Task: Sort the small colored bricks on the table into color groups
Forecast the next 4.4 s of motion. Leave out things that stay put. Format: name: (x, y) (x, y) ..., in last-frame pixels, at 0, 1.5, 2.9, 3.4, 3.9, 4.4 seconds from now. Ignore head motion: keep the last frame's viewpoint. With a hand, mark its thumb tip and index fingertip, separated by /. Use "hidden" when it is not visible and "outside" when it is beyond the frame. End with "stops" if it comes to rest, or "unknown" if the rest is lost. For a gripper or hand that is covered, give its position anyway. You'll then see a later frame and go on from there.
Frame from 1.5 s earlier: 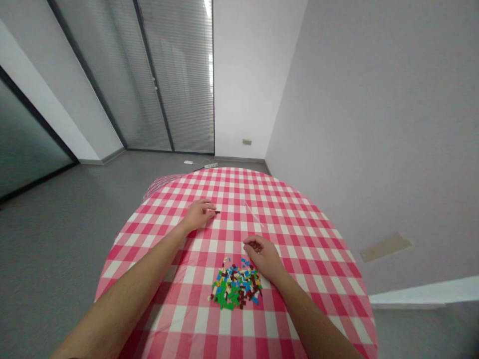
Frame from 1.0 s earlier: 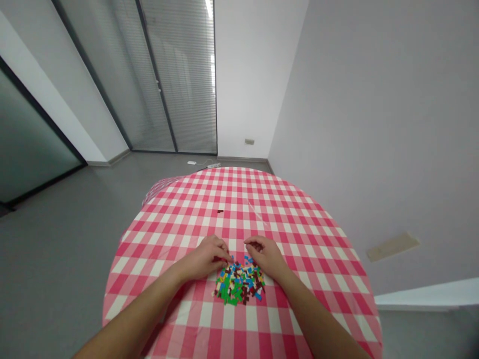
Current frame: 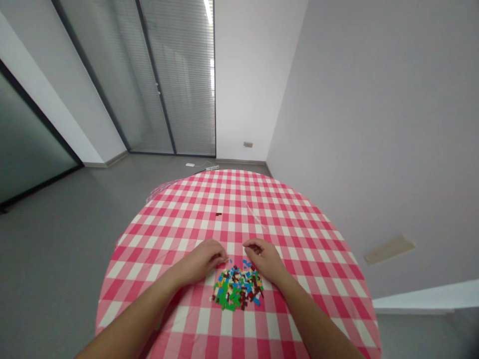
small dark brown brick: (225, 261) (216, 216) (217, 216) (217, 216) hidden hidden
left hand: (224, 257)/(225, 264) (214, 217)/(217, 218) (213, 214)/(218, 211) (215, 213)/(218, 211) (219, 217)/(221, 211) (219, 216)/(222, 212)

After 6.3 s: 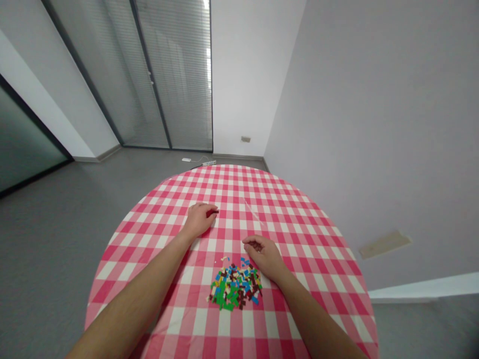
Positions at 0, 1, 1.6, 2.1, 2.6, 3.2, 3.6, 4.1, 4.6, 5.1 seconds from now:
left hand: (215, 213)/(219, 210) (216, 213)/(220, 211) (208, 212)/(210, 215) (211, 212)/(210, 215) (212, 211)/(208, 216) (210, 213)/(214, 210) (210, 213)/(214, 212) (210, 213)/(212, 214) (207, 211)/(210, 214) (203, 216)/(204, 220)
right hand: (247, 245)/(242, 244) (246, 245)/(242, 243) (246, 246)/(243, 244) (224, 218)/(225, 216) (214, 214)/(216, 213) (218, 212)/(215, 213) (219, 212)/(215, 214) (218, 212)/(215, 213) (239, 240)/(232, 239) (251, 264)/(250, 266)

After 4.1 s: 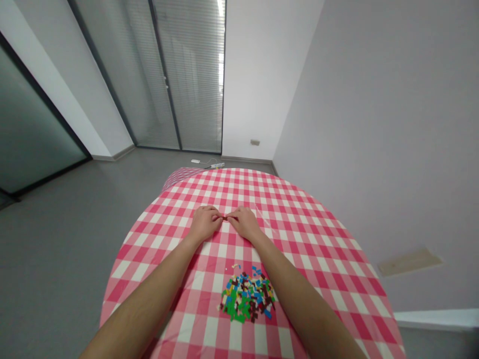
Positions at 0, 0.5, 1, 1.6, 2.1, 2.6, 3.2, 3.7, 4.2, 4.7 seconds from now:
small dark brown brick: hidden hidden hidden hidden hidden (262, 267) (253, 259) (249, 260) (249, 259) (222, 230)
left hand: (221, 217)/(223, 219) (219, 215)/(221, 218) (215, 220)/(215, 224) (245, 263)/(246, 267) (245, 262)/(241, 270) (245, 261)/(241, 270) (244, 261)/(241, 270) (241, 264)/(243, 267) (248, 262)/(247, 262) (221, 229)/(223, 230)
right hand: (229, 216)/(225, 217) (250, 247)/(243, 246) (263, 274)/(262, 276) (265, 275)/(266, 280) (266, 277)/(264, 281) (268, 269)/(262, 275) (257, 256)/(252, 251) (257, 259)/(250, 243) (258, 254)/(255, 236) (260, 253)/(257, 235)

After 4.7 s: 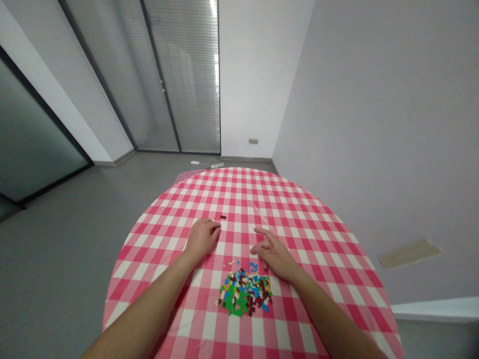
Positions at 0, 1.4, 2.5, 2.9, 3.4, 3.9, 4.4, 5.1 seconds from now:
small dark brown brick: hidden hidden hidden hidden hidden (242, 271) (248, 255) (246, 252)
left hand: (219, 227)/(221, 228) (224, 232)/(225, 228) (222, 231)/(223, 224) (222, 230)/(223, 223) (222, 231)/(222, 227) (222, 231)/(223, 228) (234, 243)/(238, 241) (246, 253)/(247, 256)
right hand: (257, 249)/(254, 231) (256, 249)/(254, 232) (257, 250)/(253, 233) (256, 250)/(252, 235) (245, 271)/(239, 271) (243, 270)/(242, 272) (250, 257)/(246, 256) (248, 253)/(248, 240)

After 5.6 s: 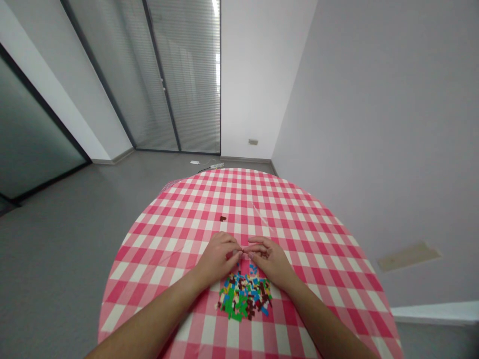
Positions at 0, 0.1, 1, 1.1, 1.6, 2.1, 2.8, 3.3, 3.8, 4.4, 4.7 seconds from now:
small dark brown brick: (243, 250) (242, 250) (221, 231) (220, 230) (219, 230) (219, 224) stops
left hand: (242, 252)/(244, 253) (239, 250)/(241, 251) (219, 229)/(217, 231) (218, 228)/(218, 231) (217, 234)/(220, 234) (222, 236)/(222, 230) stops

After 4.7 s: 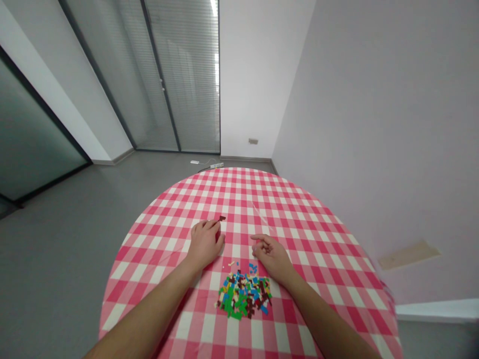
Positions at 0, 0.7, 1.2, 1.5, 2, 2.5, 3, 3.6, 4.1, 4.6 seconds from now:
small dark brown brick: hidden hidden hidden hidden hidden hidden (238, 270) (239, 265) (248, 249) (245, 249)
left hand: (222, 233)/(223, 227) (223, 234)/(224, 227) (223, 233)/(223, 226) (223, 233)/(223, 225) (223, 233)/(221, 224) (223, 232)/(222, 223) (224, 239)/(227, 233) (231, 246)/(236, 244) (240, 253)/(244, 250) (241, 252)/(248, 250)
right hand: (254, 247)/(250, 239) (254, 247)/(250, 240) (254, 247)/(250, 239) (254, 247)/(250, 240) (254, 247)/(250, 240) (254, 248)/(250, 242) (245, 272)/(237, 273) (243, 264)/(238, 268) (250, 249)/(251, 249) (247, 250)/(253, 251)

